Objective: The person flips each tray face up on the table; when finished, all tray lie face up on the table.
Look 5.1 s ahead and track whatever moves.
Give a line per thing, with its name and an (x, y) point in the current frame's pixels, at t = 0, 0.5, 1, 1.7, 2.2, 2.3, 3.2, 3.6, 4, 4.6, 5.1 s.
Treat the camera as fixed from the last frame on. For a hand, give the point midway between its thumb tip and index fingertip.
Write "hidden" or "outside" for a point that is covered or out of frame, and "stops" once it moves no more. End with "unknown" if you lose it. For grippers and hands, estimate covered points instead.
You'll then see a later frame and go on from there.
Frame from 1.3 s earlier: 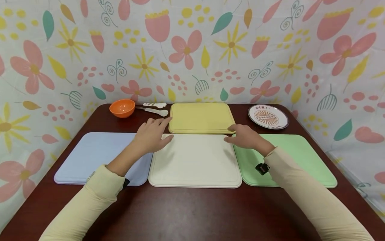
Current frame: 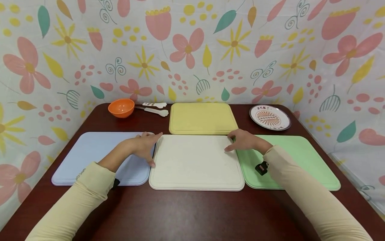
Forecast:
white plastic tray: (197, 160) (197, 160) (196, 161) (196, 159) (197, 157) (197, 158) (204, 147) (205, 147) (204, 144) (200, 134) (201, 131)
left hand: (166, 149) (166, 149) (166, 148) (165, 149) (165, 148) (165, 148) (168, 136) (168, 133) (167, 128) (162, 123) (164, 121)
right hand: (232, 142) (233, 141) (234, 139) (237, 138) (238, 137) (238, 137) (248, 125) (250, 126) (251, 127) (248, 122) (250, 118)

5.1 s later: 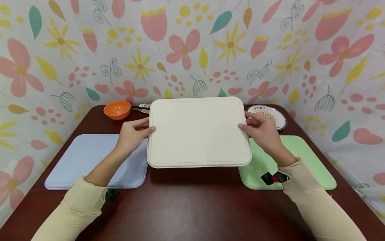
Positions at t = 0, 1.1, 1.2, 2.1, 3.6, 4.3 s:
white plastic tray: (199, 132) (199, 119) (200, 118) (201, 117) (205, 122) (205, 132)
left hand: (161, 123) (155, 116) (157, 115) (151, 112) (158, 120) (162, 137)
right hand: (247, 119) (253, 114) (254, 114) (261, 109) (264, 118) (260, 128)

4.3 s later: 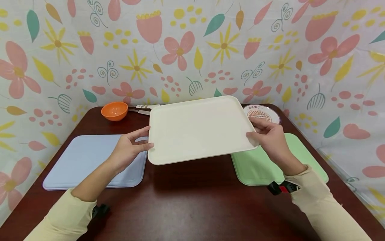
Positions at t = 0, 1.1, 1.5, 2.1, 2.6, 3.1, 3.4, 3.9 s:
white plastic tray: (200, 130) (194, 148) (192, 151) (192, 155) (192, 158) stops
left hand: (158, 135) (157, 149) (156, 151) (158, 155) (158, 158) (161, 158) (163, 158) (167, 160)
right hand: (253, 126) (243, 147) (240, 150) (238, 151) (237, 153) (236, 153) stops

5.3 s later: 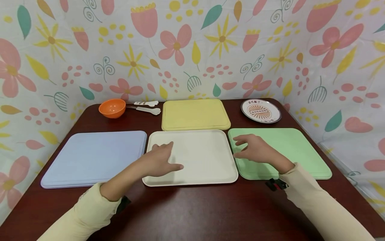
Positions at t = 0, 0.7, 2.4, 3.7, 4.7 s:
green plastic tray: (277, 152) (277, 152) (277, 152) (283, 151) (284, 144)
left hand: (183, 153) (225, 155) (260, 157) (257, 158) (244, 145)
right hand: (240, 147) (270, 145) (316, 147) unknown

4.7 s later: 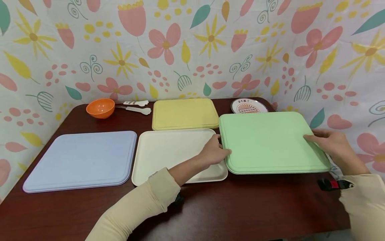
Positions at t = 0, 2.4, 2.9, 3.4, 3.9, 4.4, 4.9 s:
green plastic tray: (271, 141) (273, 123) (268, 129) (269, 133) (269, 137) (269, 141) (267, 147)
left hand: (233, 143) (220, 119) (224, 124) (232, 134) (236, 141) (239, 146) (239, 155)
right hand: (315, 132) (330, 121) unknown

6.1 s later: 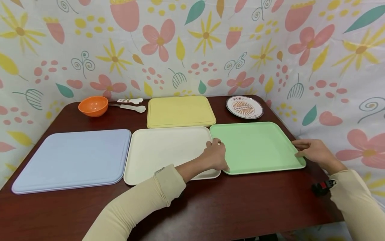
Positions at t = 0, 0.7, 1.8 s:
left hand: (233, 161) (217, 148) (140, 143)

